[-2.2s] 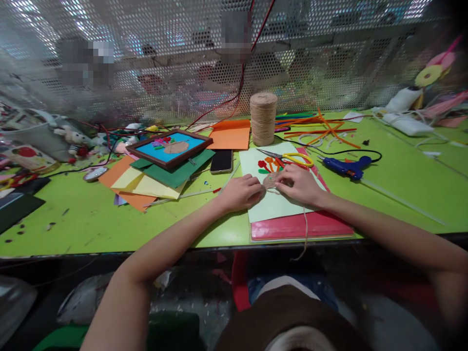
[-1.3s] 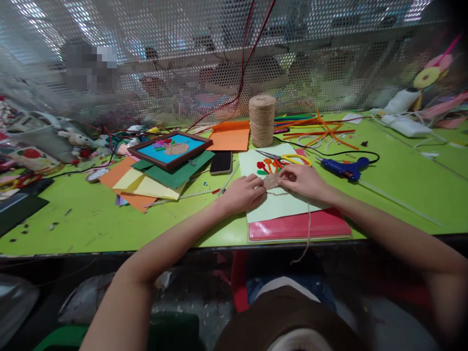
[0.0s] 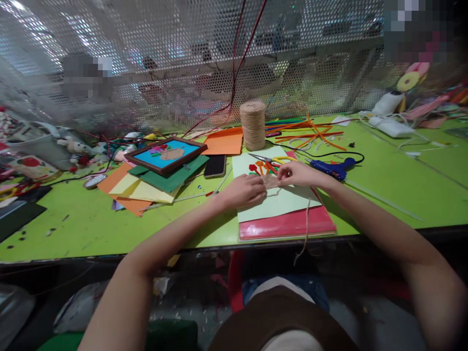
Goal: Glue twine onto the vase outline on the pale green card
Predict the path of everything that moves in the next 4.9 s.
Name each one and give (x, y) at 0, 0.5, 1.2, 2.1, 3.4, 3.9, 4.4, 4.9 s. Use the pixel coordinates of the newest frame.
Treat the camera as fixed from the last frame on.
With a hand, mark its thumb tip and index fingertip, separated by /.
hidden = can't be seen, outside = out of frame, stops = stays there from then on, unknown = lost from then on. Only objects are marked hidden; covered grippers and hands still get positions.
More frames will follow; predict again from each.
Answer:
length of jute twine: (308, 207) (310, 207) (319, 200) (320, 202) (267, 211) (267, 212) (268, 214) (265, 218)
red and yellow scissors: (273, 161) (273, 161) (277, 162) hidden (323, 193) (323, 194) (323, 194) (303, 163)
left hand: (266, 194)/(266, 193) (275, 196)/(271, 192) (281, 193)/(282, 189) (295, 175)/(288, 169) (271, 188)/(264, 192) (271, 188)/(263, 191) (271, 187)/(262, 190) (274, 186)/(263, 186)
right hand: (278, 183)/(278, 182) (282, 184)/(281, 182) (279, 169)/(282, 168) unknown

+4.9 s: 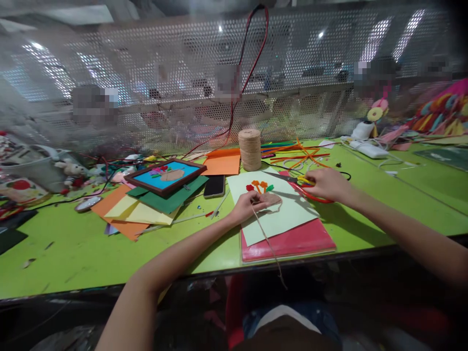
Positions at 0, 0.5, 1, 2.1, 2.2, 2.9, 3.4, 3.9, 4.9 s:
length of jute twine: (265, 237) (266, 238) (265, 237) (250, 237) (250, 237) (242, 235) stops
red and yellow scissors: (297, 181) (276, 182) (277, 183) (272, 183) stops
blue hot glue gun: (326, 186) (326, 186) (326, 186) (320, 187) (319, 187) (281, 192) (272, 193) (279, 192) (300, 190)
left hand: (272, 204)/(261, 204) (267, 204)/(263, 205) (267, 198)/(262, 203) (249, 183)/(261, 185) (249, 183)/(260, 184) (242, 176)/(256, 183) (245, 176)/(258, 186) stops
right hand: (300, 186)/(308, 186) (277, 184)/(282, 180) (286, 180)/(291, 179) (337, 185)/(321, 184) (335, 185)/(320, 183) (288, 203)/(292, 198) (280, 204)/(285, 200) (287, 200)/(292, 198) (304, 197)/(310, 196)

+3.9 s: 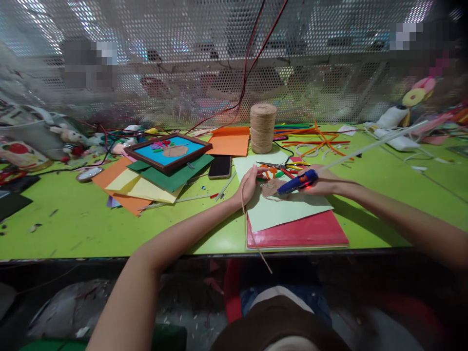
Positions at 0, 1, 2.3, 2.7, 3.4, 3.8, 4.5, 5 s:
length of jute twine: (247, 219) (248, 220) (274, 216) (302, 210) (321, 218) stops
blue hot glue gun: (299, 181) (319, 181) (345, 180) stops
left hand: (257, 160)/(269, 172) (257, 161)/(269, 172) (271, 186)/(277, 163) (263, 181)/(278, 167) (265, 201)/(266, 197) stops
right hand: (299, 189)/(305, 188) (317, 188)/(324, 188) (279, 164)/(271, 163) (292, 150)/(290, 160) (278, 190)/(275, 191) (276, 192)/(274, 194) stops

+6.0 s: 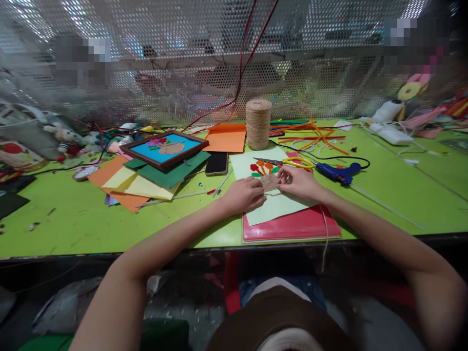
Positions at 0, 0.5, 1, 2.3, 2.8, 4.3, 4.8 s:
length of jute twine: (321, 209) (322, 208) (323, 206) (322, 195) (324, 194) (322, 199) (322, 199)
red and yellow scissors: (284, 163) (284, 163) (284, 163) (284, 163) (285, 164) (313, 156) (314, 153)
left hand: (266, 197)/(261, 197) (266, 197)/(261, 191) (266, 199)/(271, 190) (286, 196)/(285, 188) (291, 192)/(286, 188) (277, 177)/(276, 179) (272, 172)/(275, 170)
right hand: (280, 186)/(278, 179) (280, 186)/(278, 179) (281, 183)/(279, 178) (300, 166)/(296, 164) (292, 169)/(294, 166) (309, 163)/(310, 155) (310, 162)/(311, 155)

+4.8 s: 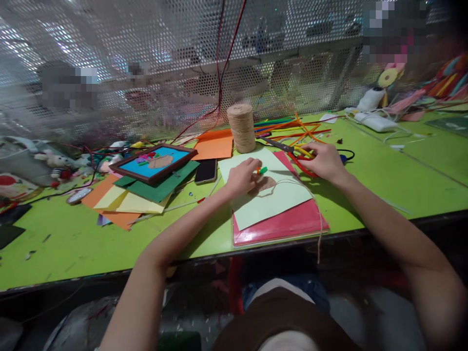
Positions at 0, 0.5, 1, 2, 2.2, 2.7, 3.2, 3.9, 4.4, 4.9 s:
length of jute twine: (311, 194) (313, 196) (253, 213) (250, 210) (250, 210) (248, 210) (243, 205) (213, 195) stops
red and yellow scissors: (295, 151) (295, 153) (316, 176) (312, 191) (313, 191) (292, 160) (286, 172) stops
blue hot glue gun: (342, 159) (342, 159) (342, 159) (342, 159) (342, 159) (342, 159) (342, 159) (329, 147) (304, 160) (274, 176)
left hand: (259, 174)/(262, 171) (285, 185)/(301, 177) (258, 185)/(262, 186) (252, 183)/(258, 185) (251, 182)/(258, 185) (248, 188)/(250, 192) (245, 191)/(247, 191) (240, 186)/(241, 183) stops
right hand: (295, 159)/(296, 152) (296, 159)/(297, 151) (316, 189)/(320, 177) (325, 195)/(329, 194) (326, 196)/(330, 195) (293, 170)/(302, 172) (306, 167)/(299, 167) (327, 156)/(322, 153) unknown

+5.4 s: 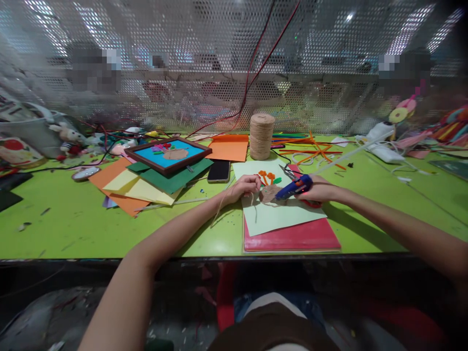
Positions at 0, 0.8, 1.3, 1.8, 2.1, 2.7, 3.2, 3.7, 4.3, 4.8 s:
length of jute twine: (225, 196) (227, 195) (227, 194) (226, 198) (230, 201) (238, 211) (301, 208) (301, 224) stops
blue hot glue gun: (298, 186) (306, 185) (310, 181) (335, 177) (332, 179) (340, 179) stops
left hand: (257, 191)/(258, 189) (257, 191)/(257, 189) (257, 192)/(258, 190) (261, 189)/(263, 191) (264, 193)/(265, 192) (267, 188)/(268, 178) (273, 193)/(271, 196) (273, 192)/(266, 201) (262, 210)/(258, 205) (263, 210)/(266, 202)

